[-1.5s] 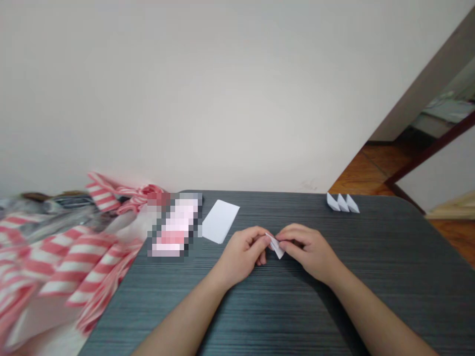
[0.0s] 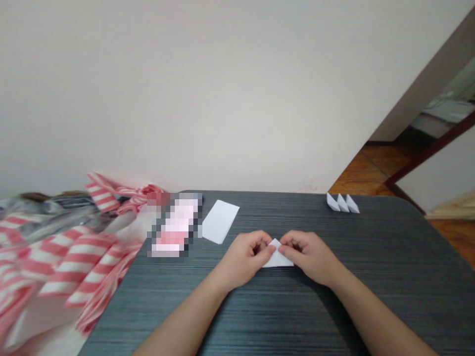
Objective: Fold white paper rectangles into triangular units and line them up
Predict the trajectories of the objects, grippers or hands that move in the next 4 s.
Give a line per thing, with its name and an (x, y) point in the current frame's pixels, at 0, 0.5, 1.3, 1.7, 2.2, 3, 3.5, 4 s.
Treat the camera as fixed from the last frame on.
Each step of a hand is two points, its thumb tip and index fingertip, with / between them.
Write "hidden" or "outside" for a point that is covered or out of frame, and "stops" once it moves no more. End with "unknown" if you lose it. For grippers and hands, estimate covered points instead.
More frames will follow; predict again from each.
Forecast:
folded white paper piece: (278, 256) (279, 252) (279, 257) (280, 258) (276, 247) (272, 252) stops
left hand: (276, 247)/(273, 255) (276, 246)/(273, 262) (277, 253)/(268, 264) (277, 253)/(269, 264) (271, 239)/(272, 258) (274, 240)/(267, 255) (277, 246)/(271, 253) (277, 246)/(269, 258)
right hand: (279, 249)/(281, 253) (282, 245)/(287, 254) (279, 245)/(282, 256) (281, 244)/(281, 253) (281, 244)/(281, 252) (278, 261)/(279, 250) (279, 256)/(278, 258) (281, 251)/(282, 258)

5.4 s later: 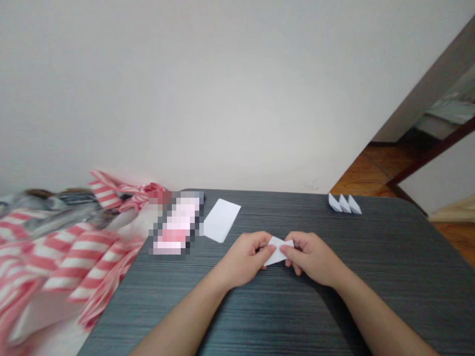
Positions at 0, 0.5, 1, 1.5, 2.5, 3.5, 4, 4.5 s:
folded white paper piece: (278, 250) (276, 249) (277, 247) (279, 247) (281, 240) (270, 229) (275, 245) (276, 244)
left hand: (277, 249)/(278, 257) (278, 253)/(277, 264) (277, 249)/(277, 261) (276, 247)/(275, 262) (274, 237)/(270, 252) (273, 237)/(277, 245) (272, 244)/(270, 254) (274, 240)/(274, 249)
right hand: (281, 248)/(287, 261) (279, 250)/(280, 261) (280, 248)/(283, 260) (280, 250)/(283, 258) (286, 241)/(292, 256) (281, 246)/(270, 237) (285, 242)/(279, 226) (284, 246)/(279, 236)

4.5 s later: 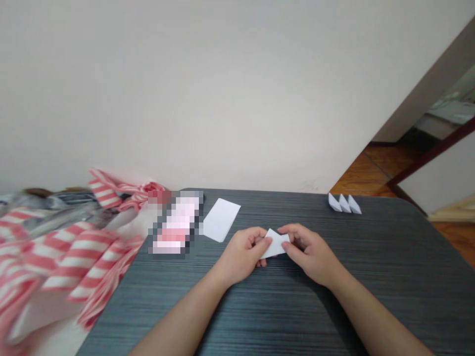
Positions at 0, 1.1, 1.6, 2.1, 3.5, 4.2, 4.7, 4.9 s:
folded white paper piece: (275, 243) (274, 240) (276, 240) (276, 240) (274, 241) (279, 238) stops
left hand: (274, 239)/(274, 248) (278, 249)/(281, 254) (275, 242)/(278, 256) (277, 242)/(277, 255) (277, 247)/(277, 260) (275, 243)/(273, 261) (274, 242)/(275, 256) (275, 243)/(274, 257)
right hand: (284, 245)/(278, 235) (285, 243)/(283, 248) (284, 243)/(281, 233) (282, 243)/(285, 254) (281, 247)/(284, 257) (282, 246)/(284, 253) stops

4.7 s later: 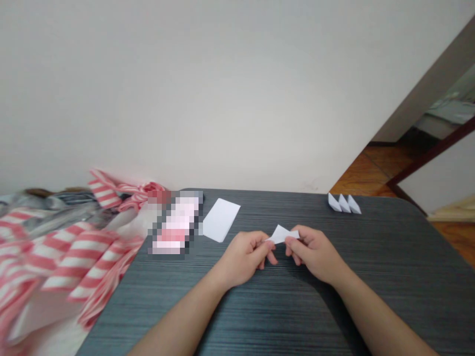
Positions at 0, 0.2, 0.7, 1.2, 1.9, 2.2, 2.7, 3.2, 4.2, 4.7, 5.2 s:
folded white paper piece: (281, 234) (281, 235) (276, 240) (276, 240) (275, 240) (274, 240) (270, 235) (270, 234) (271, 240) stops
left hand: (275, 242)/(275, 256) (276, 243)/(274, 257) (277, 246)/(277, 261) (278, 247)/(275, 239) (277, 244)/(279, 246) (277, 244)/(278, 250) (272, 237)/(274, 244) (273, 238)/(273, 244) (276, 246)/(277, 248) (278, 249)/(283, 251) (276, 246)/(282, 251)
right hand: (286, 240)/(289, 252) (286, 240)/(288, 253) (282, 246)/(285, 257) (283, 244)/(286, 255) (282, 244)/(283, 254) (282, 246)/(283, 253) (287, 243)/(278, 240) (285, 244)/(276, 238) (285, 240)/(281, 246) (286, 241)/(280, 248) (284, 241)/(282, 233)

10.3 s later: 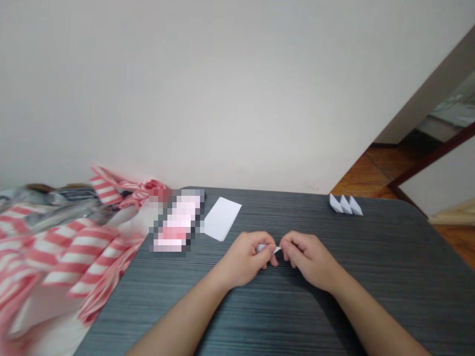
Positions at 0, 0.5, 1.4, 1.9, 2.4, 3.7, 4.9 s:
folded white paper piece: (270, 249) (271, 252) (277, 237) (282, 235) (282, 235) (276, 241) (274, 241)
left hand: (276, 248)/(276, 258) (275, 239)/(275, 253) (269, 232)/(278, 246) (277, 247)/(277, 253) (274, 243)/(270, 251) (274, 241)/(277, 245) (276, 244)/(279, 249)
right hand: (284, 245)/(285, 258) (286, 244)/(288, 254) (286, 244)/(280, 249) (280, 247)/(280, 254) (288, 238)/(287, 244) (285, 245)/(287, 246) (285, 244)/(282, 247)

